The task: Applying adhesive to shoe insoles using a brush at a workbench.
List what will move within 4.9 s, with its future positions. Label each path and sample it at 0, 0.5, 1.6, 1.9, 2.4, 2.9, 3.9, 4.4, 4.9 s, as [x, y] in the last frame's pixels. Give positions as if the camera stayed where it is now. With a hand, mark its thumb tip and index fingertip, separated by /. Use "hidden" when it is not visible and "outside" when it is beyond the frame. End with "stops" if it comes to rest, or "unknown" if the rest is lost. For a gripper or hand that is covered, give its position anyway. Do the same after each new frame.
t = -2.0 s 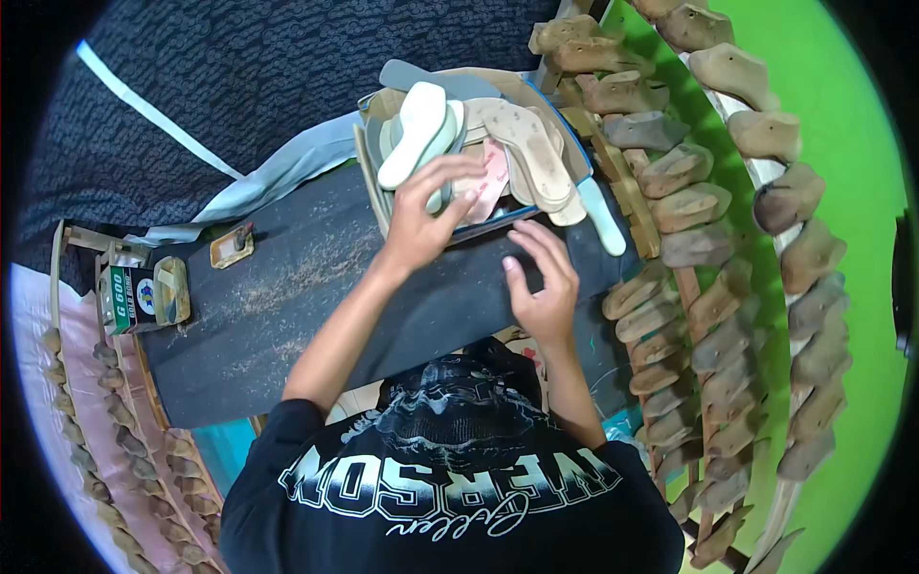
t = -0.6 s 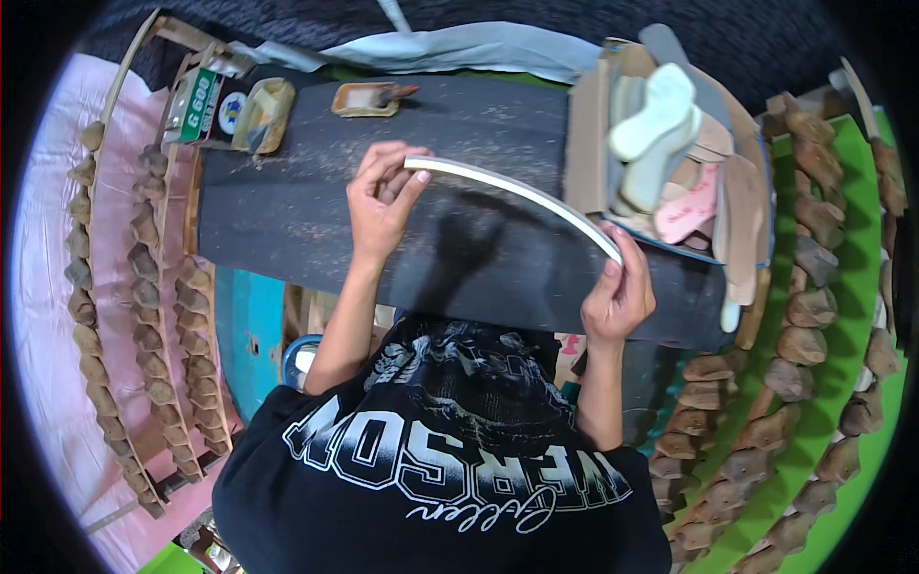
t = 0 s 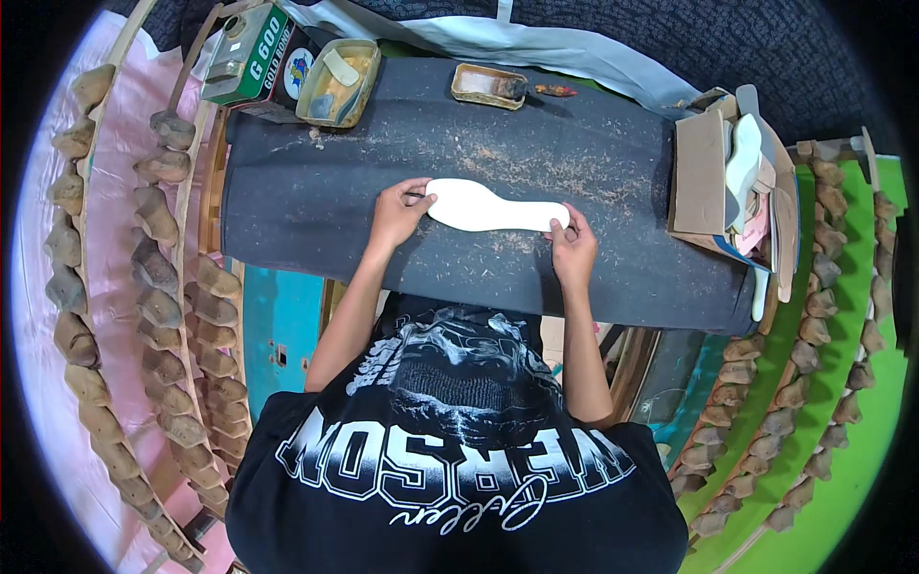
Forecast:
cream insole with tan printed side: [495, 211] [483, 210] [482, 212] [482, 212] [482, 212] [482, 212] [482, 212] [482, 212] [474, 211]
glue brush with reddish handle: [541, 89] [541, 89] [470, 77] [504, 68] [518, 89] [501, 80] [479, 61] [571, 108] [511, 194]
left hand: [434, 198]/[430, 183] [418, 217]/[425, 209] [489, 118]/[480, 71] [489, 117]/[479, 71] [492, 117]/[481, 71] [493, 114]/[482, 70] [492, 111]/[481, 66] [478, 127]/[459, 75] [445, 238]/[438, 186]
right hand: [555, 219]/[562, 205] [552, 249]/[550, 230] [487, 100]/[480, 83] [518, 96]/[511, 78] [522, 106]/[522, 95] [508, 99]/[507, 89] [488, 79]/[491, 69] [559, 115]/[572, 107] [505, 199]/[514, 188]

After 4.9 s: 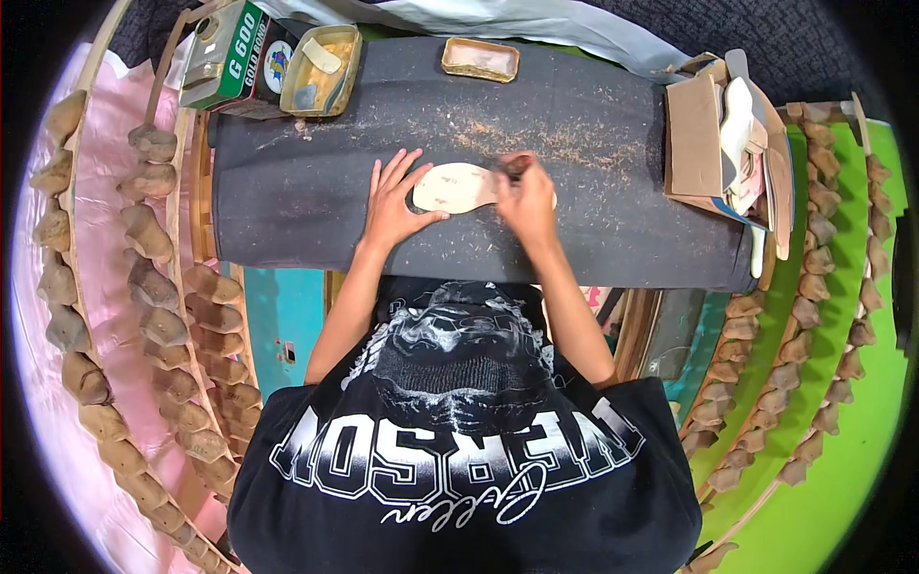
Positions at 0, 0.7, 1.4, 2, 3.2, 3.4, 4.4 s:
cream insole with tan printed side: [472, 188] [476, 188] [488, 182] [486, 185] [508, 182] [517, 175] [505, 185]
glue brush with reddish handle: [511, 169] [544, 178] [466, 196] [576, 204] [576, 171] [451, 185] [560, 152]
left hand: [444, 218]/[432, 166] [446, 219]/[442, 170] [444, 213]/[445, 167] [441, 216]/[437, 169] [470, 223]/[450, 184] [470, 220]/[451, 184] [477, 220]/[459, 181]
right hand: [503, 173]/[511, 162] [520, 182]/[529, 174] [464, 205]/[471, 192] [554, 195]/[571, 197] [572, 176]/[580, 162] [474, 193]/[476, 176] [538, 155]/[550, 147]

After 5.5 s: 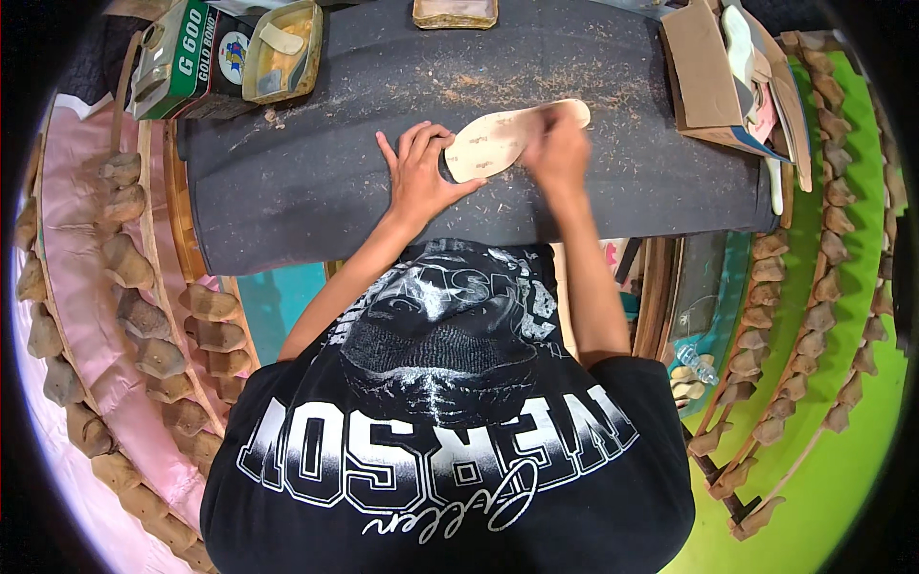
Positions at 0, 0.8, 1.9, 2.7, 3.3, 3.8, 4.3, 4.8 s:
glue brush with reddish handle: [543, 129] [495, 154] [460, 148] [609, 110] [603, 99] [608, 94] [606, 101] [582, 113]
right hand: [532, 126]/[535, 118] [494, 158]/[500, 153] [464, 145]/[473, 137] [573, 110]/[582, 110] [574, 100]/[583, 95] [577, 96]/[586, 92] [572, 103]/[584, 102] [551, 116]/[562, 120]

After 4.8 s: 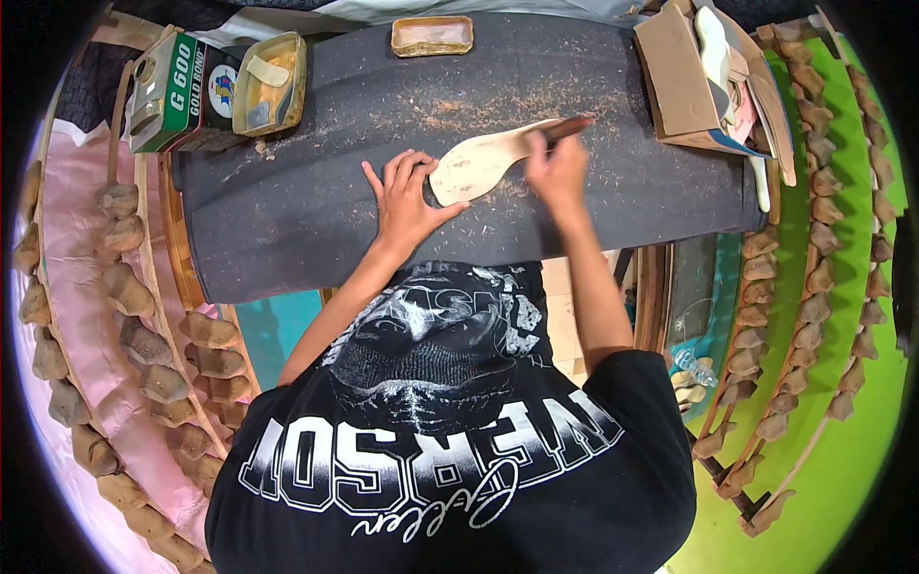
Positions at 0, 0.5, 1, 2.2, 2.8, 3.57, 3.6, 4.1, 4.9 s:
cream insole with tan printed side: [490, 156] [499, 147] [498, 150] [485, 159] [491, 157] [472, 162] [507, 145] [481, 160] [490, 156]
glue brush with reddish handle: [560, 131] [478, 164] [473, 183] [540, 116] [588, 122] [512, 138] [484, 152] [528, 131] [543, 142]
right hand: [530, 136]/[542, 139] [470, 175]/[478, 171] [473, 189]/[478, 181] [520, 125]/[531, 120] [556, 118]/[566, 120] [500, 140]/[507, 136] [473, 156]/[481, 152] [499, 143]/[505, 134] [526, 148]/[535, 138]

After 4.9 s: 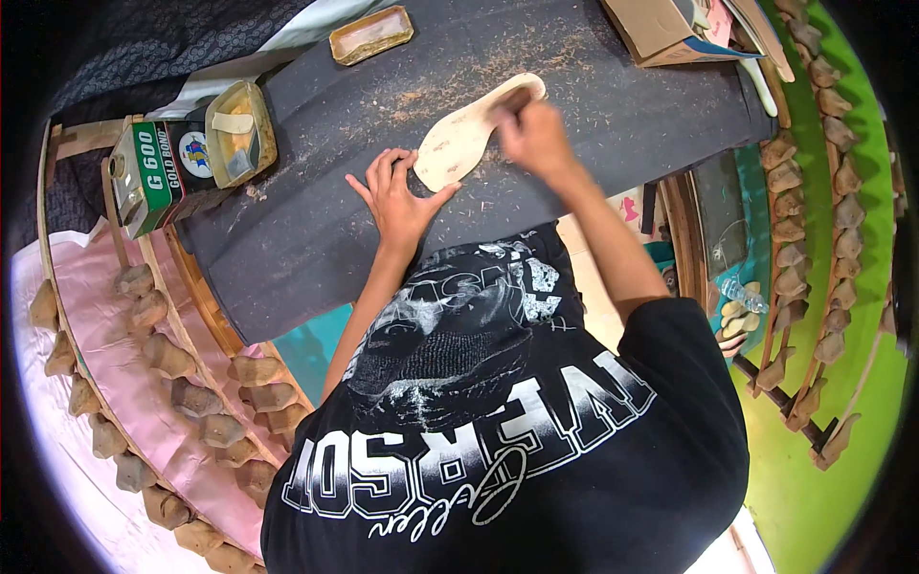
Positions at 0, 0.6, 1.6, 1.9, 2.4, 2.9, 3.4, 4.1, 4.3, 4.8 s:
cream insole with tan printed side: [468, 132] [470, 130] [470, 142] [470, 142] [473, 137] [478, 132] [514, 157] [498, 282] [475, 344] [474, 400]
glue brush with reddish handle: [510, 103] [554, 68] [435, 1] [418, 8] stops
left hand: [454, 188]/[417, 157] [456, 191]/[417, 157] [384, 89]/[346, 58] [391, 97]/[356, 64] [421, 182]/[410, 161] [442, 178]/[405, 164] [442, 198]/[425, 183] [420, 318]/[447, 262] [423, 363]/[428, 332] [450, 413]/[450, 407]
right hand: [501, 113]/[508, 101] [537, 81]/[544, 78] outside/[435, 17] outside/[457, 4] [543, 80]/[551, 74] [533, 114]/[544, 91] [569, 127]/[564, 104] [564, 235]/[528, 222] [539, 282]/[510, 268] [522, 348]/[514, 342]

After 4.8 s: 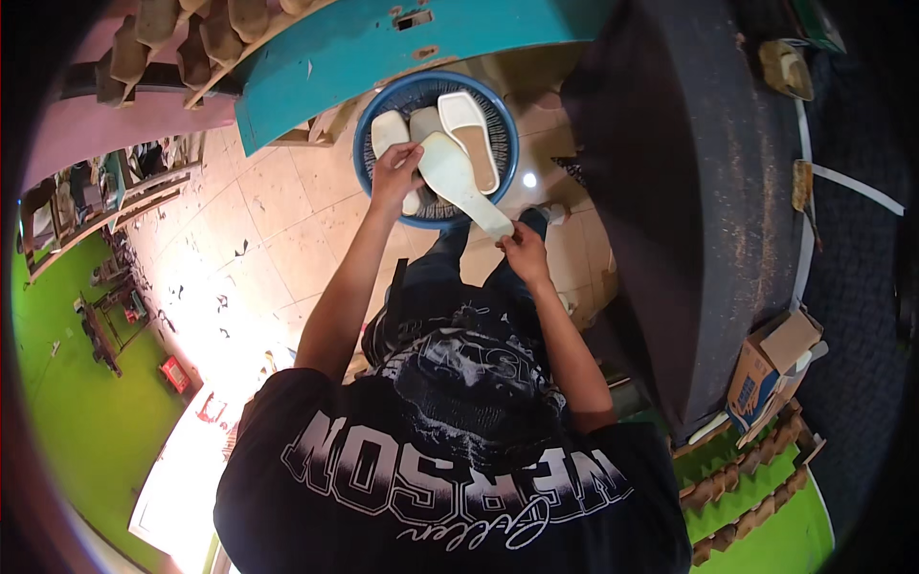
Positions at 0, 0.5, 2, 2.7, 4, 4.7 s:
cream insole with tan printed side: [462, 184] [440, 161] [428, 146] [445, 151] stops
left hand: [417, 147]/[415, 146] [419, 127]/[418, 116] [431, 192]/[444, 165] [683, 285]/[682, 278] [775, 382]/[781, 383] [768, 366]/[781, 366]
right hand: [499, 236]/[499, 224] [450, 215]/[467, 204] [439, 224]/[448, 188] [660, 273]/[673, 256] [763, 391]/[771, 389] [770, 358]/[774, 354]

